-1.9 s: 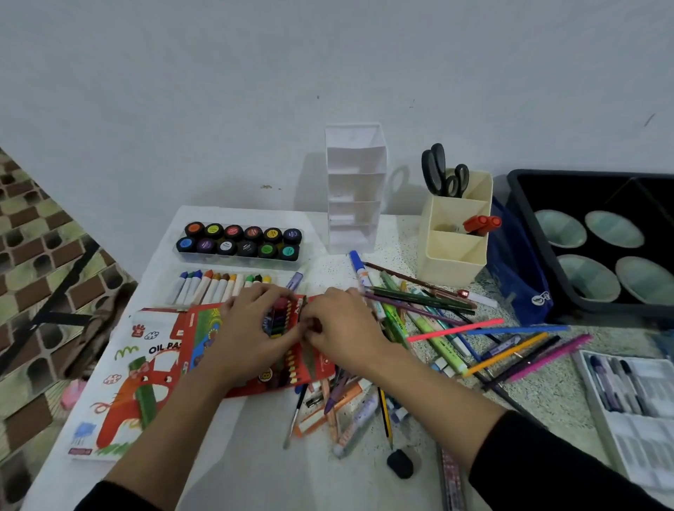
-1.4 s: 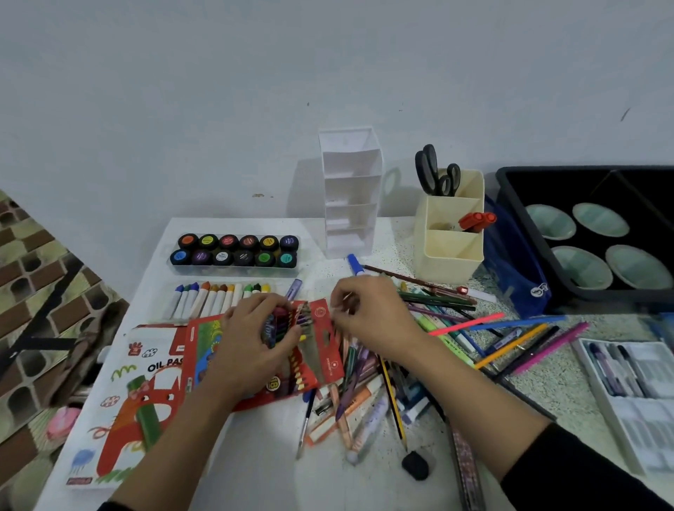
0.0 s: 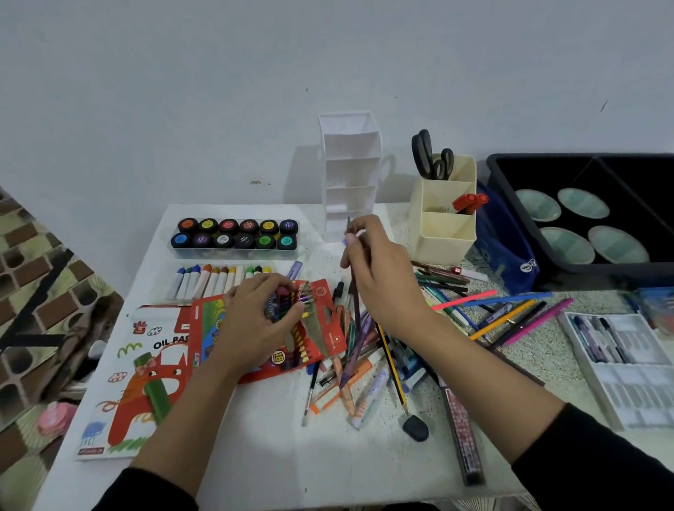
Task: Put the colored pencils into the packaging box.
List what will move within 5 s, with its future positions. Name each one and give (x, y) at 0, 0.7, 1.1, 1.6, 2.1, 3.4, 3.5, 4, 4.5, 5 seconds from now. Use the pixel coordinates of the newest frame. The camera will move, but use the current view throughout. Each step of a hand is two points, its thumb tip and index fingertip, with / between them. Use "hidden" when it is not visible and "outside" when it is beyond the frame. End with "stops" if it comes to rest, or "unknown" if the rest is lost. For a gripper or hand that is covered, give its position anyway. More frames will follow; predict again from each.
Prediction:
purple colored pencil: (355, 284) (334, 290) (320, 312) hidden hidden hidden hidden hidden hidden hidden
dark green colored pencil: (434, 283) (434, 283) (434, 283) (434, 283) (434, 283) (395, 283) (393, 279) (349, 260) (345, 300) (342, 304)
left hand: (302, 302)/(296, 289) (298, 300)/(296, 289) (308, 301)/(302, 286) (302, 300)/(298, 287) (304, 300)/(300, 289) (305, 304)/(299, 293) (305, 305)/(299, 293) (298, 300)/(297, 293) (297, 300)/(298, 293) (294, 287)/(296, 286)
right hand: (349, 236)/(346, 238) (363, 265)/(362, 262) (328, 312)/(330, 310) (304, 315)/(319, 309) (325, 283)/(333, 292) (388, 281)/(389, 274) (386, 274)/(388, 271) (360, 225)/(356, 220) (364, 281)/(376, 278) (356, 298)/(355, 291)

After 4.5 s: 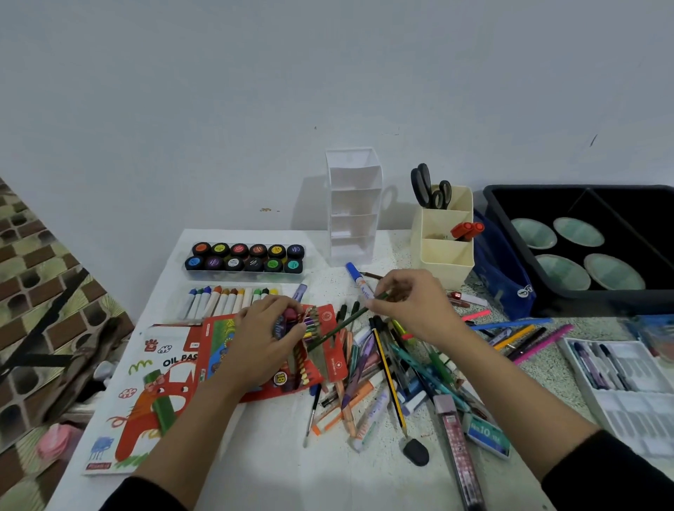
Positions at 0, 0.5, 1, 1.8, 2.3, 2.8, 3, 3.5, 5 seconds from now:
dark green colored pencil: (348, 320) (346, 322) (326, 333) hidden hidden hidden hidden hidden hidden
dark brown colored pencil: hidden hidden hidden hidden (366, 279) (340, 313) (340, 322) (337, 332) hidden
left hand: (303, 321)/(303, 314) (300, 308)/(302, 308) (306, 318)/(304, 312) (329, 330)/(309, 307) (307, 327)/(309, 302) (300, 323)/(310, 310) (300, 324)/(310, 310) (305, 319)/(312, 298) (328, 336)/(323, 316)
right hand: (366, 303)/(378, 301) (358, 320)/(358, 313) (325, 341)/(324, 334) (365, 295)/(368, 297) (367, 279)/(366, 277) (366, 277)/(371, 271) (372, 293)/(383, 289) (356, 329)/(354, 325) (382, 321)/(380, 319)

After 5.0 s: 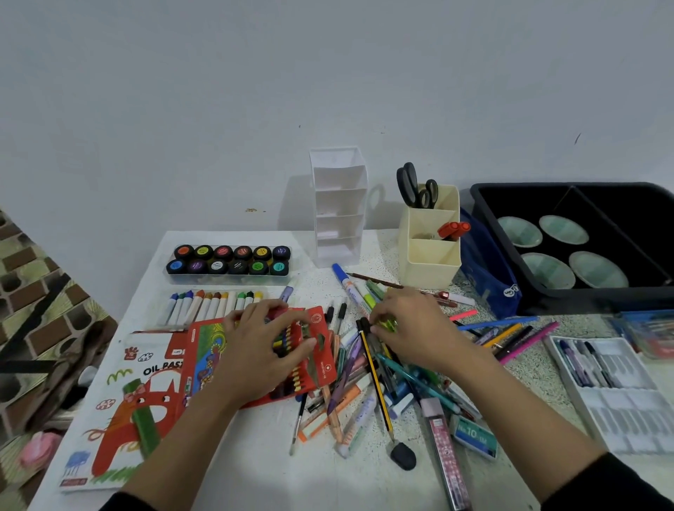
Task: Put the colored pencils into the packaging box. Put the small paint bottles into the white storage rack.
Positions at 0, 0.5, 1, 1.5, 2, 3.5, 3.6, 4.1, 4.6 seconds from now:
red colored pencil box: (258, 358) (234, 352) (221, 348) (195, 366) (196, 352) stops
orange crayon: hidden hidden hidden hidden hidden (503, 321) (540, 335) (630, 359) (619, 369)
pink crayon: hidden hidden hidden (314, 350) hidden (540, 305) (578, 318) (651, 353) (637, 360)
left hand: (313, 341)/(309, 319) (285, 329)/(282, 305) (266, 325)/(273, 309) (266, 356)/(264, 317) (300, 361)/(292, 352) (508, 312)/(506, 296) (546, 324)/(541, 308) (635, 348)/(633, 326) (623, 364)/(613, 342)
right hand: (368, 323)/(367, 322) (374, 315)/(362, 315) (316, 345)/(314, 336) (318, 346)/(304, 332) (315, 345)/(312, 334) (537, 302)/(537, 283) (574, 318)/(576, 300) (645, 353)/(649, 340) (628, 365)/(624, 351)

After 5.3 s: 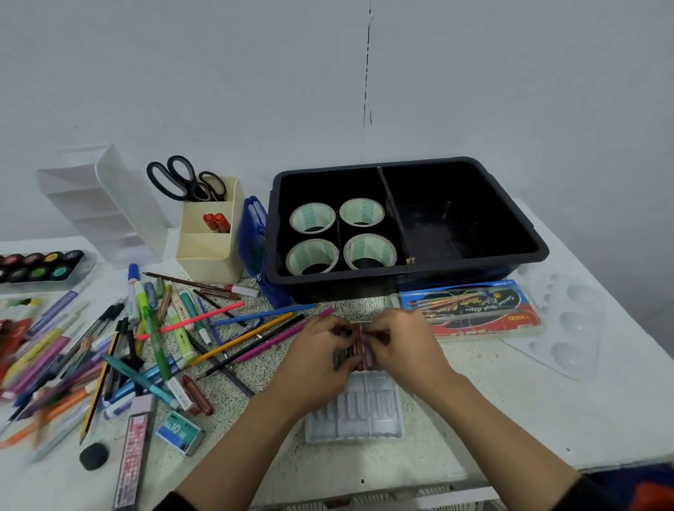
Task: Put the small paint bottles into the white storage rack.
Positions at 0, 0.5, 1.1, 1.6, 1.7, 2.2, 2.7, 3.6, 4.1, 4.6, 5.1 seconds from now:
orange crayon: (359, 351) (359, 348) (340, 343) stops
pale lilac highlighter: (48, 329) (48, 329) (48, 329) (48, 329) (48, 329) (48, 329) (55, 325) outside outside (50, 214) (70, 220)
pink highlighter: (38, 365) (38, 365) (38, 365) (38, 365) (38, 365) (38, 365) (52, 364) (70, 223) (52, 196) (89, 211) (94, 216)
left hand: (362, 352)/(364, 335) (362, 350)/(362, 339) (309, 342)/(319, 333) (105, 343)/(113, 341) (64, 340)/(73, 338) (33, 330)/(30, 336) (53, 320)/(41, 331) outside (2, 211)/outside (55, 215)/(50, 208) (62, 222)/(76, 207)
right hand: (367, 335)/(363, 343) (362, 355)/(366, 353) (335, 330)/(326, 326) (180, 344)/(178, 336) (150, 344)/(144, 338) (46, 346)/(47, 347) (82, 340)/(55, 335) (70, 247)/(65, 231) (40, 194)/(57, 196) (74, 212)/(77, 212) (83, 217)/(84, 214)

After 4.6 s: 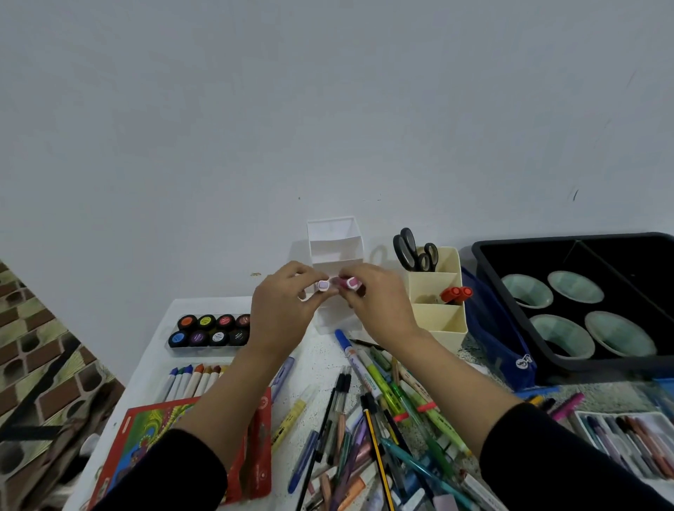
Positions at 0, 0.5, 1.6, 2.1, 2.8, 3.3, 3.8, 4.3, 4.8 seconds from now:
pink highlighter: (351, 282) (340, 285) (329, 284) stops
purple highlighter: (281, 377) (281, 377) (281, 377) (281, 377) (296, 358) (321, 316) (328, 293) (328, 273) (340, 287)
yellow highlighter: (292, 418) (292, 418) (292, 418) (292, 418) (297, 417) (391, 302) (389, 289) (369, 269) (357, 282)
left hand: (337, 287)/(328, 280) (326, 292)/(326, 276) (319, 281)/(311, 270) (296, 324)/(294, 324) (298, 365)/(296, 359) (329, 313)/(324, 313) (329, 296)/(332, 283) (328, 275)/(331, 260) (335, 289)/(348, 283)
right hand: (338, 283)/(341, 283) (335, 286)/(330, 282) (331, 287)/(327, 285) (331, 310)/(325, 285) (326, 389)/(310, 390) (390, 328)/(381, 302) (382, 284)/(385, 281) (361, 273)/(359, 267) (355, 290)/(347, 275)

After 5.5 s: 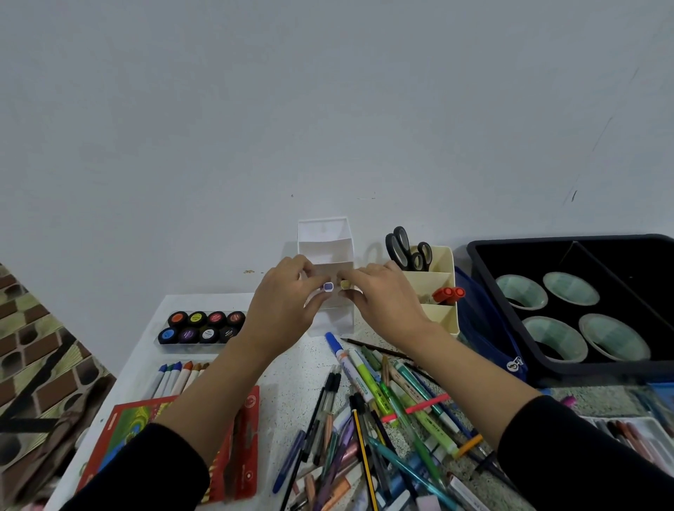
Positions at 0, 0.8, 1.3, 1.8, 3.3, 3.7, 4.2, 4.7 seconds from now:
light green highlighter: (431, 424) (431, 424) (431, 424) (431, 424) (357, 287) (350, 289) stops
left hand: (327, 288)/(327, 282) (321, 285)/(326, 278) (321, 284)/(322, 276) (319, 295)/(322, 279) (316, 288)/(323, 285) (315, 288)/(321, 284) (315, 286)/(321, 282) (357, 361)/(362, 353)
right hand: (344, 293)/(344, 284) (332, 286)/(324, 281) (340, 288)/(330, 285) (375, 335)/(375, 341) (360, 292)/(354, 283) (346, 297)/(348, 286) (354, 299)/(350, 283) (406, 369)/(410, 371)

